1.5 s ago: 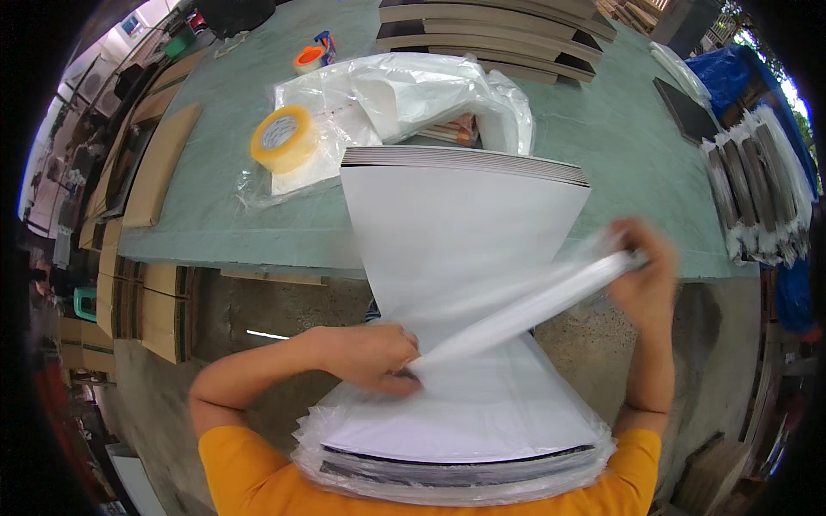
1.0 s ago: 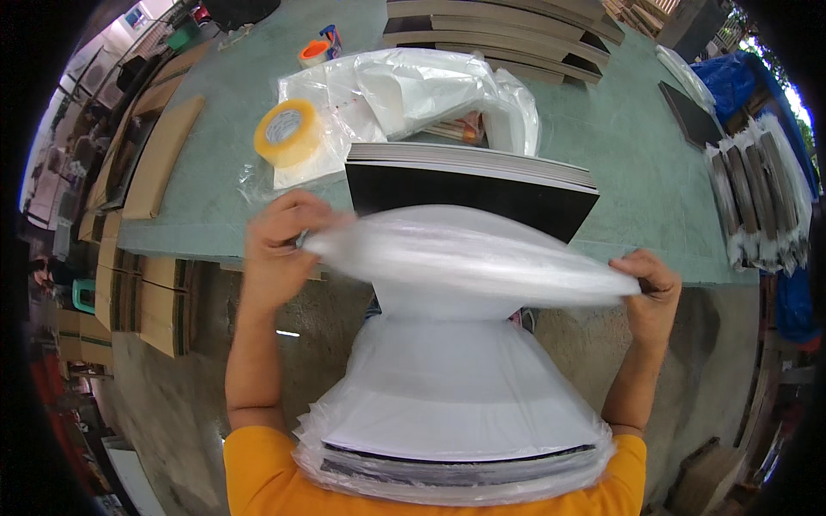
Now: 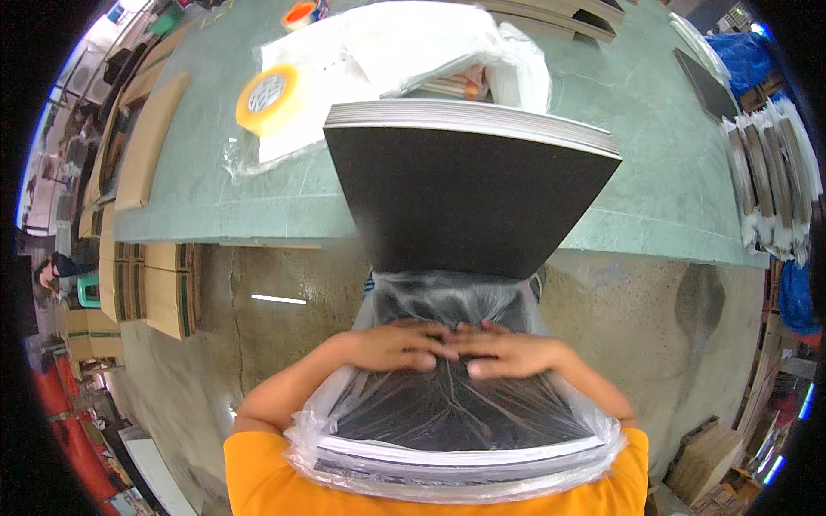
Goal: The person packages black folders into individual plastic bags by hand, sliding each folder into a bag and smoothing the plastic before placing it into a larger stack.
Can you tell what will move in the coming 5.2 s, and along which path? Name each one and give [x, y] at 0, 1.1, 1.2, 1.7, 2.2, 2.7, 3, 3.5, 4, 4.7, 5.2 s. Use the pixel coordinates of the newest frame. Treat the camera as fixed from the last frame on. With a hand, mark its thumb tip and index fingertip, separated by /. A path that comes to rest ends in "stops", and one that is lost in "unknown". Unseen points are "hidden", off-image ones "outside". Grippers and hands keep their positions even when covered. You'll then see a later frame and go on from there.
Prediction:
clear plastic bag: [452, 381] [467, 373] stops
black and white folder: [452, 384] [467, 376] stops
bunch of clear plastic bags: hidden [523, 77] [518, 80] [533, 52] outside [461, 249] [462, 230] [406, 230] [443, 227] [380, 247] [316, 262]
left hand: [427, 372]/[446, 355] [519, 57]/[506, 48] [517, 73]/[505, 62] [513, 43]/[494, 31] outside [412, 189]/[426, 177] [411, 157]/[420, 152] [472, 286]/[465, 241] [483, 267]/[492, 226] [507, 300]/[495, 282] [242, 232]/[237, 221]
right hand: [483, 383]/[453, 356] [472, 307]/[467, 296] [472, 307]/[467, 296] [473, 307]/[468, 297] [473, 303]/[470, 294] [516, 301]/[485, 252] [537, 282]/[513, 277] [482, 270]/[489, 269] [521, 246]/[506, 248] [521, 272]/[498, 267] [588, 275]/[577, 268]

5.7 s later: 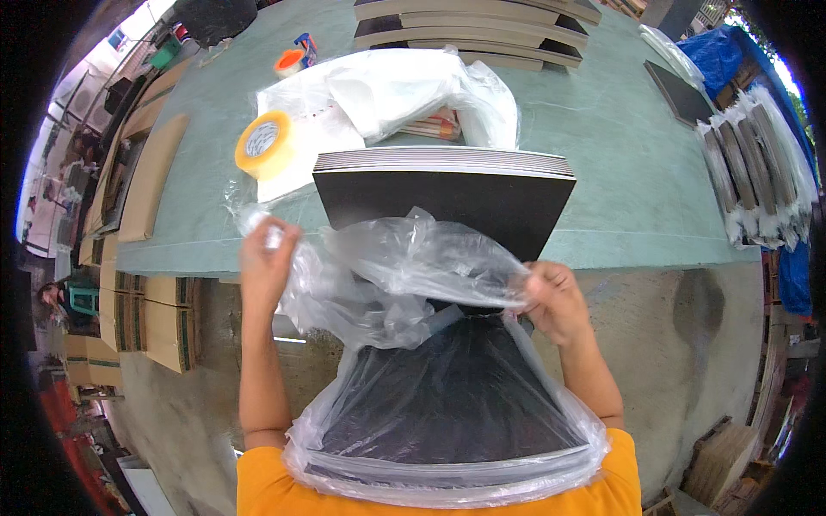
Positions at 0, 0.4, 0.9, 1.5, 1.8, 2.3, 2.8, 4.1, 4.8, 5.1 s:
bunch of clear plastic bags: [329, 297] [334, 266] [374, 279] [320, 296] [320, 283] [313, 348] [326, 308] [420, 291] [317, 254] [333, 297]
clear plastic bag: [432, 264] [478, 297] [406, 356] [374, 241] [443, 236] [452, 369] [427, 386] [446, 402] stops
black and white folder: [445, 209] [445, 209] [445, 209] [445, 209] [432, 260] [451, 372] [425, 387] [446, 405] stops
clear plastic bag: hidden hidden hidden hidden hidden hidden hidden hidden [409, 268] [481, 283]
left hand: [299, 233]/[296, 231] [463, 327]/[456, 325] [373, 369]/[394, 356] [256, 194]/[243, 163] [292, 230]/[318, 186] [347, 336]/[361, 323] [369, 397]/[371, 382] [440, 290]/[425, 275] [343, 239]/[327, 229] [459, 312]/[442, 300]
right hand: [524, 290]/[517, 299] [492, 301]/[482, 276] [496, 394]/[512, 381] [526, 272]/[497, 244] [601, 258]/[588, 217] [528, 327]/[518, 320] [556, 420]/[507, 416] [493, 299]/[490, 292] [498, 306]/[491, 283] [508, 258]/[486, 231]

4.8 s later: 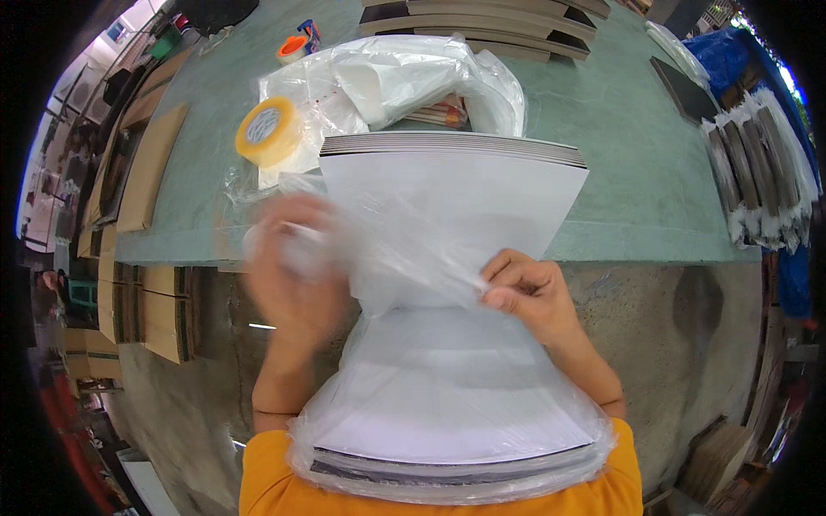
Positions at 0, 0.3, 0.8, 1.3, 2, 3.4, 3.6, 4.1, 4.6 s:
bunch of clear plastic bags: [316, 245] [333, 290] [354, 292] [323, 285] [321, 341] [485, 260] [484, 257] [450, 256] [474, 255]
clear plastic bag: [413, 258] [489, 274] [419, 338] [428, 234] [451, 319] [455, 400] stops
black and white folder: [452, 213] [452, 213] [452, 213] [452, 213] [452, 321] [455, 403] stops
left hand: [344, 228]/[327, 218] [465, 304]/[447, 291] [331, 334]/[357, 327] [305, 217]/[302, 208] [331, 317]/[346, 306] [463, 278]/[462, 217] [447, 257]/[450, 203] [410, 232]/[399, 182] [457, 265]/[481, 216]
right hand: [504, 297]/[497, 274] [516, 248]/[493, 220] [497, 360]/[502, 340] [575, 250]/[570, 219] [541, 309]/[531, 301] [496, 261]/[497, 210] [502, 264]/[510, 213] [527, 295]/[505, 253] [509, 294]/[510, 288]

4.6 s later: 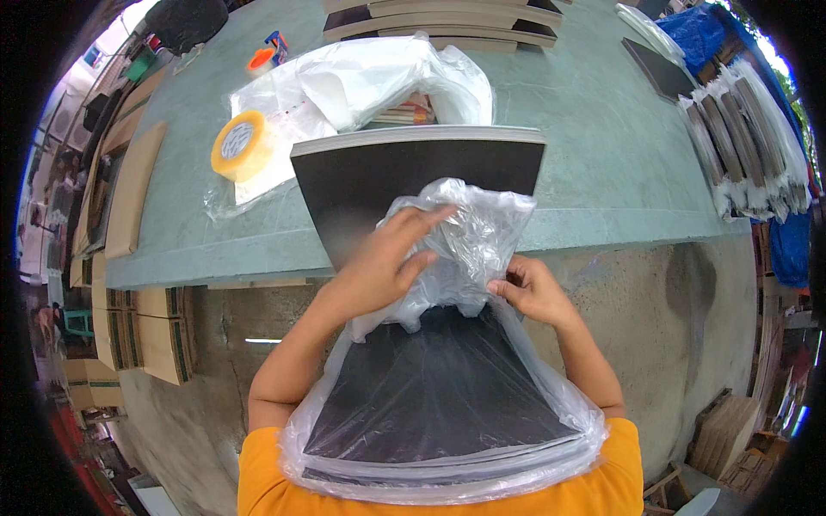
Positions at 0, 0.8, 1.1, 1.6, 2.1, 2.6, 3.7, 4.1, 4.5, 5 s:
bunch of clear plastic bags: [452, 252] [308, 279] [376, 295] [369, 287] [342, 339] [309, 308] [279, 317] [310, 354] [300, 319] [323, 348]
clear plastic bag: hidden [438, 275] [444, 257] [475, 299] [446, 318] [416, 240] [437, 388] [449, 392] stops
black and white folder: [407, 181] [407, 181] [407, 181] [407, 181] [407, 181] [407, 181] [435, 382] [449, 390] stops
left hand: [434, 263]/[454, 212] [232, 247]/[223, 240] [359, 266]/[350, 263] [447, 316]/[441, 303] [337, 344]/[358, 304] [290, 267]/[284, 262] [340, 351]/[345, 345] [353, 317]/[354, 316] [363, 351]/[372, 340] [342, 318]/[335, 305]
right hand: [491, 288]/[492, 282] [510, 272]/[508, 275] [536, 229]/[520, 245] [460, 326]/[452, 269] [501, 343]/[485, 350] [537, 240]/[533, 219] [555, 368]/[537, 360] [508, 296]/[505, 293] [516, 286]/[513, 286] [527, 279]/[525, 284]

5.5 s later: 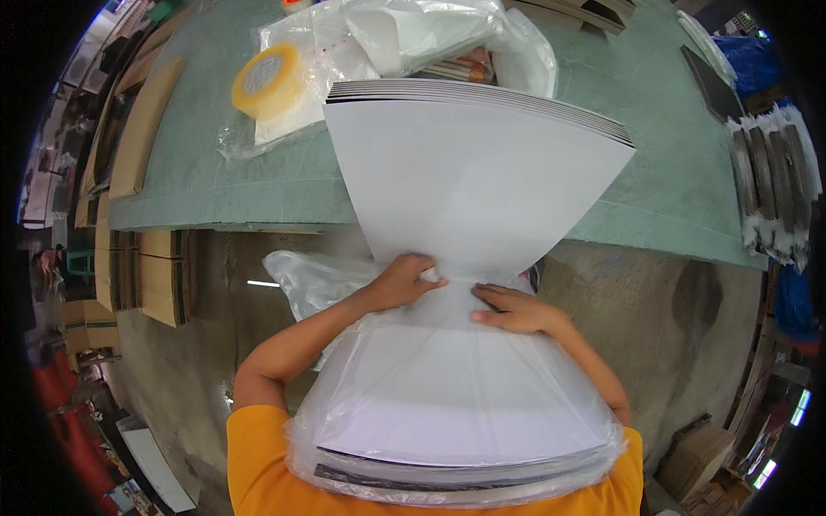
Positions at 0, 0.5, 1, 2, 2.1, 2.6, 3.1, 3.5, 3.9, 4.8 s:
bunch of clear plastic bags: [325, 284] [444, 241] [460, 233] [346, 245] [338, 237] [335, 240] [340, 247] [340, 253] [336, 233] [320, 254]
clear plastic bag: [458, 384] [484, 404] stops
black and white folder: [458, 384] [483, 407] stops
clear plastic bag: hidden hidden hidden hidden hidden [519, 281] [510, 276] [510, 276] [554, 325] [486, 280]
left hand: [451, 285]/[442, 278] [455, 225]/[440, 138] [439, 212]/[450, 165] [373, 228]/[370, 213] [493, 289]/[477, 273] [476, 253]/[464, 240] [319, 176]/[319, 181] [482, 265]/[466, 262] [502, 346]/[507, 329] [383, 286]/[374, 271]
right hand: [476, 320]/[473, 297] [501, 328]/[485, 279] [524, 283]/[522, 269] [523, 276]/[504, 249] [522, 270]/[508, 243] [559, 279]/[556, 277] [616, 247]/[599, 257] [555, 231]/[534, 258] [621, 304]/[635, 257] [564, 315]/[569, 295]

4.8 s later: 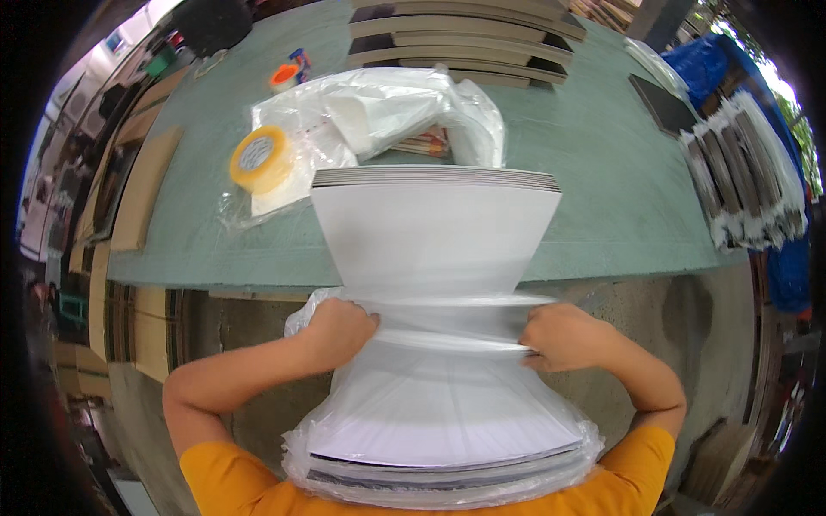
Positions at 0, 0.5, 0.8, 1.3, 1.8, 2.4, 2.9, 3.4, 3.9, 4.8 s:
bunch of clear plastic bags: [310, 313] [317, 294] [275, 336] [285, 331] [290, 328] [447, 297] [445, 304] [304, 304] [402, 320] [383, 354]
clear plastic bag: [452, 325] [426, 248] [424, 315] [434, 345] [438, 415] [443, 408] stops
black and white folder: [436, 245] [436, 245] [423, 321] [434, 346] [438, 417] [442, 411] stops
clear plastic bag: hidden hidden hidden hidden hidden hidden hidden [450, 325] [441, 312] [499, 343]
left hand: [365, 338]/[356, 327] [289, 248]/[308, 180] [284, 310]/[291, 279] [337, 320]/[335, 313] [412, 337]/[409, 335] [417, 280]/[393, 219] [404, 291]/[384, 280] [221, 289]/[220, 282] [394, 299]/[383, 303] [439, 350]/[442, 349]
right hand: [524, 344]/[528, 327] [568, 238]/[564, 187] [584, 312]/[574, 269] [521, 299]/[522, 303] [459, 355]/[452, 342] [477, 367]/[466, 336] [488, 302]/[482, 288] [549, 292]/[536, 300] [488, 286]/[483, 304] [525, 324]/[489, 316]

